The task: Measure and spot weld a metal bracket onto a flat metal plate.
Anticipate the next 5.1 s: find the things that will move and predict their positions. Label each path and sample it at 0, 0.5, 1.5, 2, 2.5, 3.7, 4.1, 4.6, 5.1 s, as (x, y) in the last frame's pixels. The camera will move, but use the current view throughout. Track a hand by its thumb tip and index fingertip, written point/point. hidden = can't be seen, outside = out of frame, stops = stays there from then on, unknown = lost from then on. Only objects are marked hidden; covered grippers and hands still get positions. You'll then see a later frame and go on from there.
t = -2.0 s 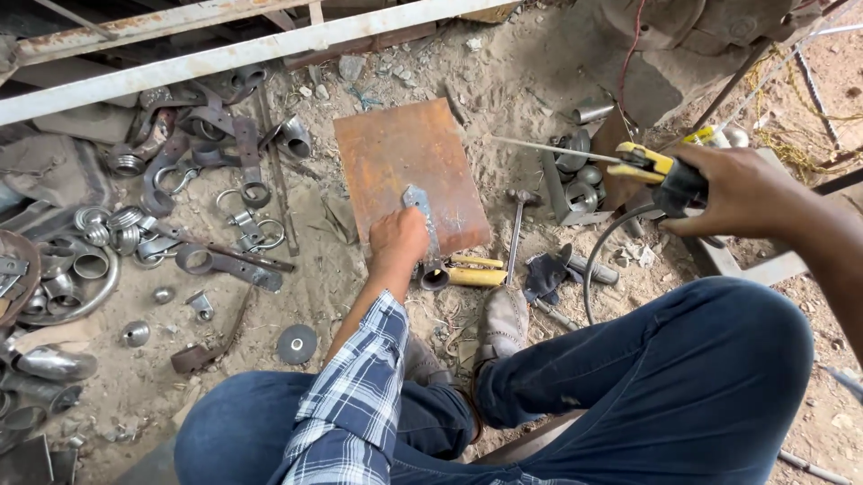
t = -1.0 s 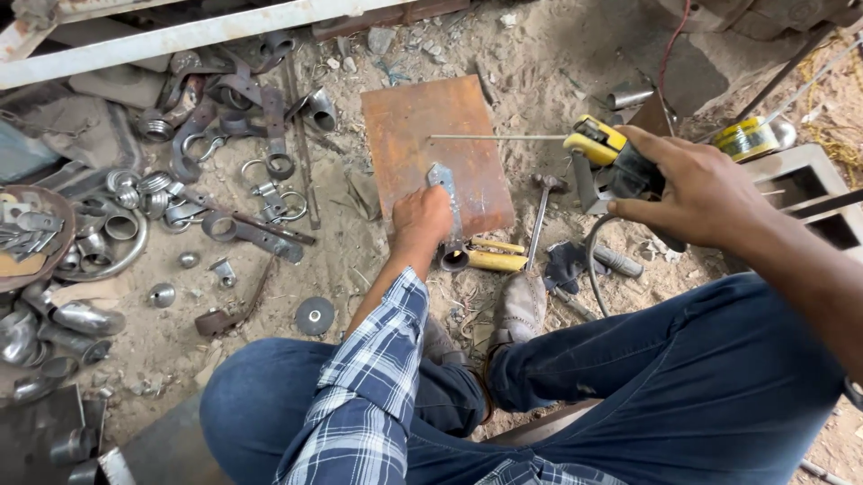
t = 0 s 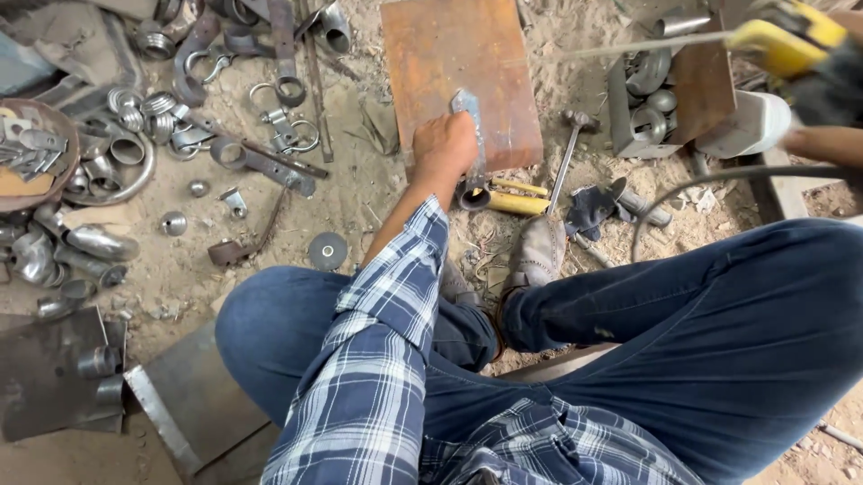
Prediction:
yellow and black welding electrode holder: (809, 61) (601, 242) (516, 267) (523, 267) (522, 268) (754, 89) (721, 94) (710, 87) (716, 99)
left hand: (459, 137)/(460, 139) (459, 132)/(462, 132) (467, 126)/(471, 128) (469, 122)/(471, 123) (469, 118)/(471, 118) (466, 126)/(467, 132) (468, 127)/(468, 133) (468, 134)/(468, 135) (468, 126)/(465, 124)
right hand: (762, 193)/(791, 113) (613, 299)/(564, 194) (549, 310)/(512, 245) (562, 313)/(522, 246) (558, 309)/(523, 245) (760, 140)/(810, 100) (705, 156)/(736, 49) (698, 159)/(737, 61) (693, 161)/(735, 67)

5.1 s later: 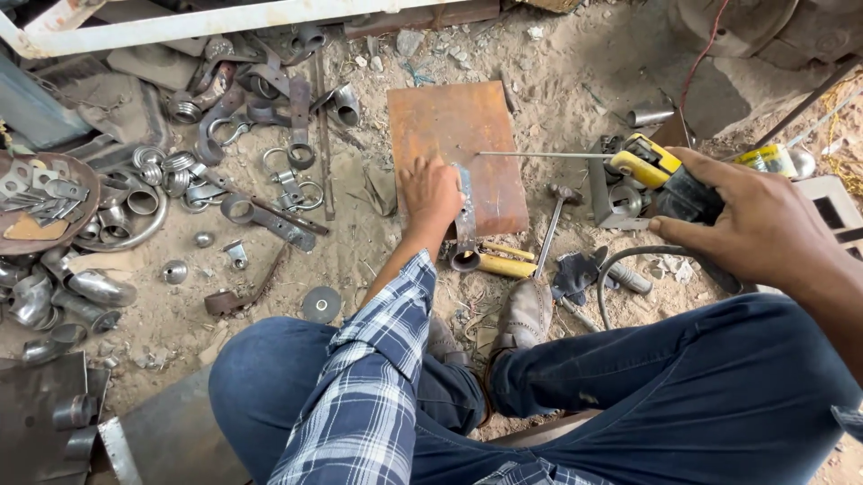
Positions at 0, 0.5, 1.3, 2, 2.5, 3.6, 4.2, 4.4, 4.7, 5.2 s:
yellow and black welding electrode holder: (670, 181) (687, 181) (682, 194) (677, 218) (689, 209) (665, 206) (693, 200) (681, 205) (669, 211) (671, 218)
left hand: (458, 191)/(455, 189) (454, 196)/(382, 143) (456, 200)/(386, 147) (455, 206)/(388, 147) (455, 204)/(392, 138) (456, 195)/(380, 147) stops
right hand: (654, 232)/(684, 154) (667, 239)/(700, 164) (658, 248)/(689, 169) (660, 266)/(689, 190) (672, 258)/(700, 177) (661, 261)/(686, 172) (672, 250)/(702, 165) (668, 257)/(696, 177) (658, 259)/(690, 180) (661, 255)/(694, 179)

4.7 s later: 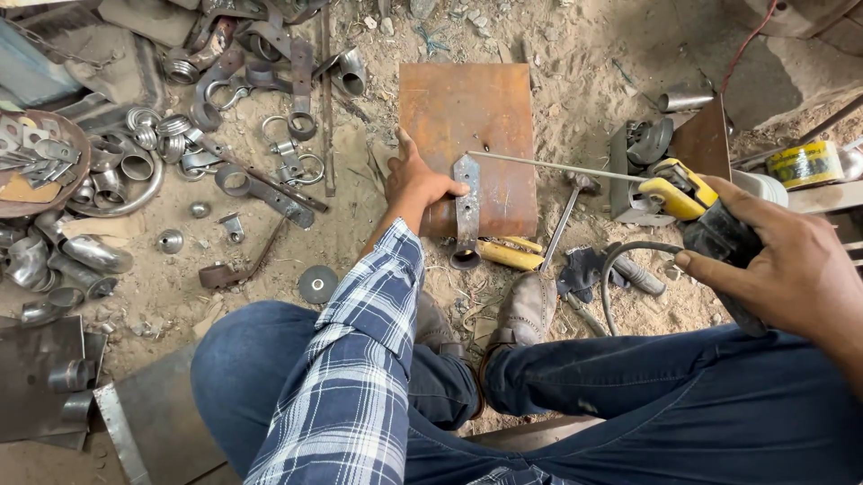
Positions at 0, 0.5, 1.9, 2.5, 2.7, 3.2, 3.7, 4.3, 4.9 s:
yellow and black welding electrode holder: (701, 213) (702, 219) (702, 219) (707, 213) (705, 217) (709, 214) (704, 216) (704, 218) (786, 163)
right hand: (684, 264)/(727, 179) (686, 259)/(732, 178) (687, 262)/(734, 183) (679, 264)/(730, 188) (684, 264)/(729, 186) (686, 264)/(729, 185) (682, 266)/(726, 191) (696, 234)/(697, 196) (730, 233)/(761, 157)

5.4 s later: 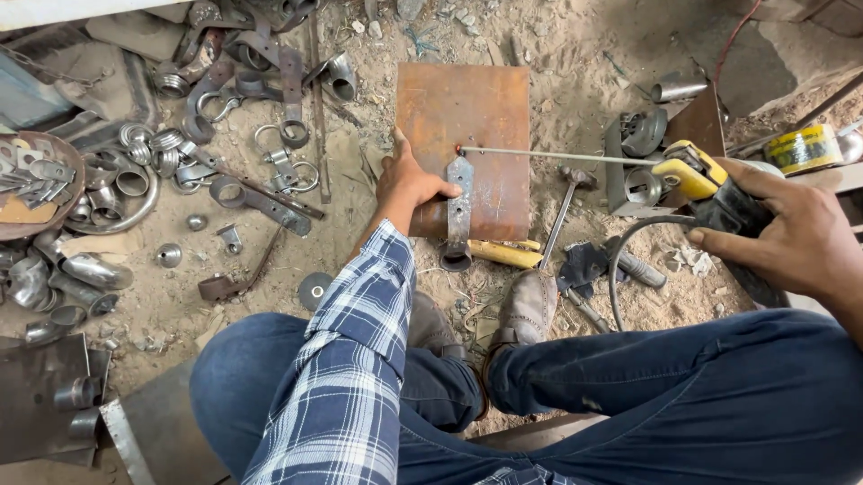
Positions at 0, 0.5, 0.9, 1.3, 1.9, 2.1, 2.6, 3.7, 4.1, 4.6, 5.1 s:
metal strap bracket with ring end: (458, 210) (458, 219) (457, 210) (457, 213) (454, 229) (456, 216) stops
left hand: (457, 193)/(387, 126) (456, 193)/(385, 127) (455, 190)/(386, 127) (456, 193)/(384, 126) (428, 168)/(394, 133) (422, 162)/(401, 138) (456, 189)/(382, 112) (457, 191)/(387, 129) stops

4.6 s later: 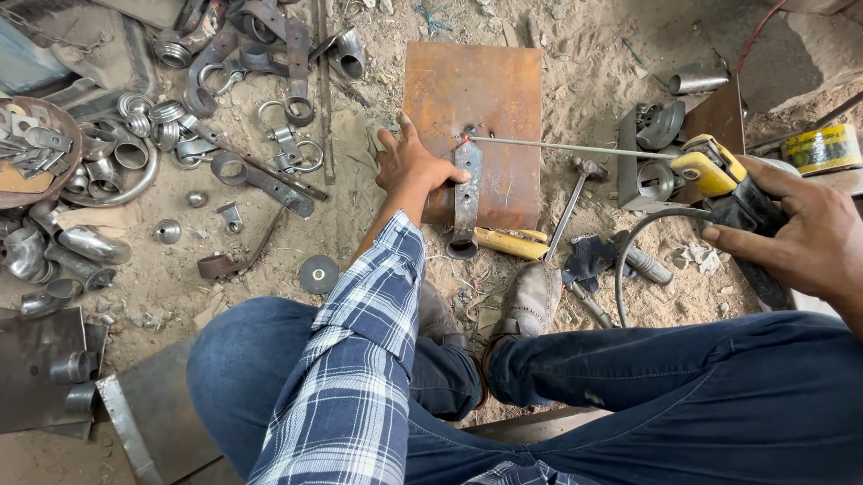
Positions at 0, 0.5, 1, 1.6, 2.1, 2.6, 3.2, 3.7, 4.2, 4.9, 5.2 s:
yellow and black welding electrode holder: (729, 190) (728, 190) (729, 188) (728, 190) (747, 178) (726, 189) stops
left hand: (467, 179)/(397, 113) (466, 177)/(396, 111) (465, 178)/(394, 111) (424, 151)/(398, 115) (457, 165)/(395, 104) (466, 177)/(395, 109) (433, 148)/(401, 112) (465, 176)/(394, 109) stops

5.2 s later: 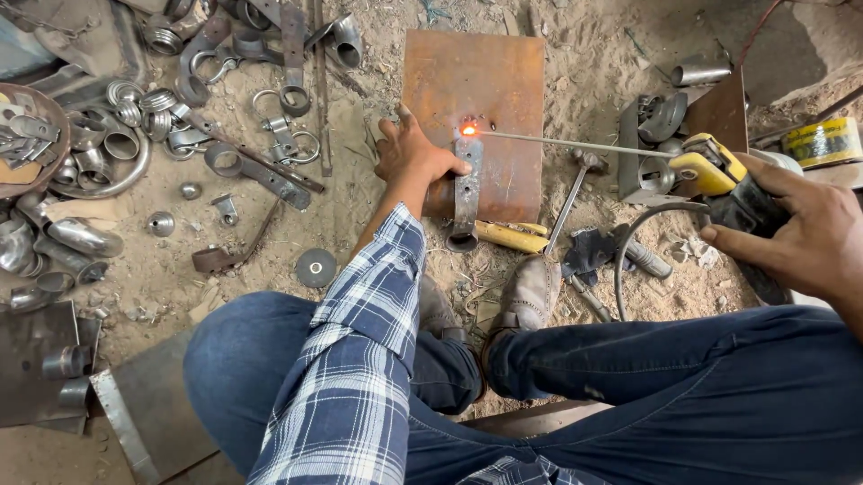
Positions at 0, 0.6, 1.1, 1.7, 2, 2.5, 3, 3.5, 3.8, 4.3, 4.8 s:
yellow and black welding electrode holder: (729, 189) (726, 188) (727, 186) (759, 167) (765, 166) (789, 139) (667, 112) (616, 128) (619, 136) (626, 134) (626, 134)
left hand: (467, 172)/(394, 105) (466, 173)/(394, 107) (449, 158)/(397, 108) (466, 173)/(394, 106) (466, 172)/(393, 105) (468, 170)/(398, 102) (466, 149)/(397, 103) (430, 158)/(385, 140) (430, 171)/(411, 173) (439, 182)/(371, 190) (472, 206)/(396, 214)
right hand: (706, 241)/(731, 161) (702, 240)/(730, 157) (703, 241)/(723, 169) (715, 216)/(749, 139) (721, 214)/(751, 139) (737, 183)/(790, 117) (654, 161)/(688, 118) (641, 141)/(629, 120) (645, 135)/(629, 117) (568, 208)/(565, 161) (533, 230)/(554, 209)

